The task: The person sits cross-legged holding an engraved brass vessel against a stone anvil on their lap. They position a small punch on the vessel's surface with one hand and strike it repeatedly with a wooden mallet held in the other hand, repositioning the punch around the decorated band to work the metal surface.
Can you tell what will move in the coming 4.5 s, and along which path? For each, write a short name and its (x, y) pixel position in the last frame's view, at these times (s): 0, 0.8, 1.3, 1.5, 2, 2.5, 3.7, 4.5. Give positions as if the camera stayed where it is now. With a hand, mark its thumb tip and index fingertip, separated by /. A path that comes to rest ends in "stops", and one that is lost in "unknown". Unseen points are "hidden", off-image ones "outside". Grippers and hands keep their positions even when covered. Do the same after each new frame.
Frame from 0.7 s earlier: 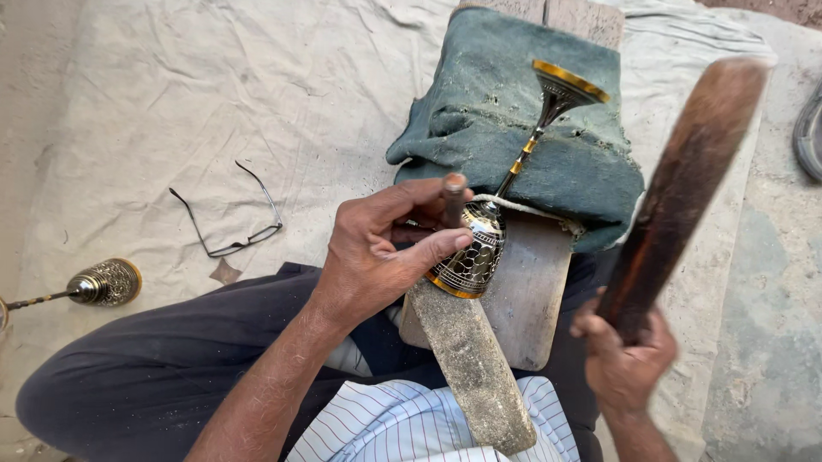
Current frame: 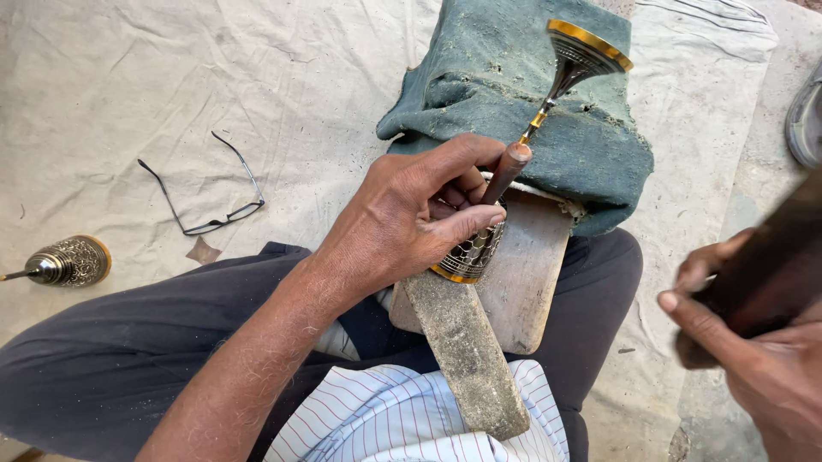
dark wooden mallet: (771, 272) (779, 325) (726, 194) (741, 195) (768, 183) (792, 187) (818, 320) (715, 188)
small brown punch: (502, 178) (500, 191) (514, 203) (516, 207) (521, 203) (523, 204) (510, 183) (515, 184)
engraved black and brass goblet: (514, 154) (507, 161) (507, 161) (505, 164) (507, 161) (507, 162) (493, 184) (496, 184)
left hand: (496, 221)/(515, 150) (495, 231)/(514, 166) (497, 241)/(522, 178) (499, 242)/(524, 178) (498, 241)/(526, 179) (500, 243)/(529, 175) (498, 226)/(515, 154) (500, 227)/(520, 156)
right hand: (673, 287)/(710, 258) (758, 273)/(775, 274) (762, 281)/(761, 280) (764, 283)/(763, 274) (753, 283)/(753, 254) (759, 285)/(761, 256) (774, 250)/(776, 213) (777, 251)/(789, 221)

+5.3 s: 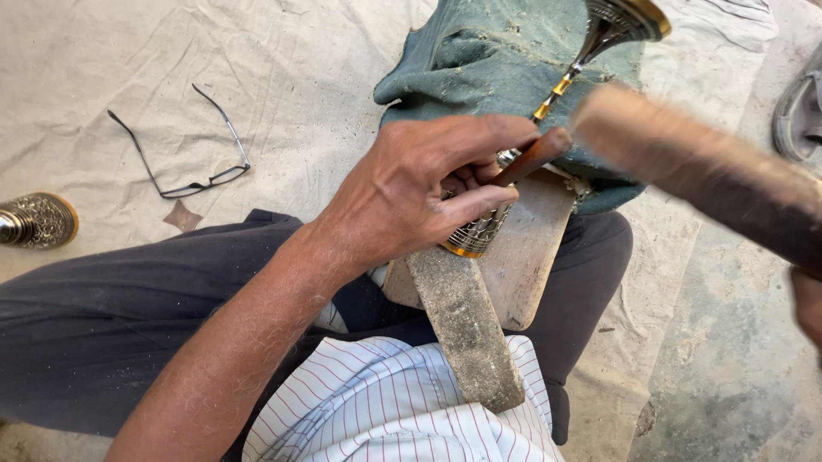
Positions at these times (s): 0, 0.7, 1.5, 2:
dark wooden mallet: (713, 173) (771, 328) (690, 238) (687, 239)
small brown punch: (530, 159) (551, 191) stops
engraved black and brass goblet: (512, 154) (525, 144) stops
left hand: (517, 201)/(547, 127) (522, 223)/(557, 169) (530, 228)/(569, 177) (526, 226)/(567, 172)
right hand: (750, 258)/(772, 234) (697, 310)/(735, 273) (653, 323)/(671, 309) (665, 328)/(688, 307)

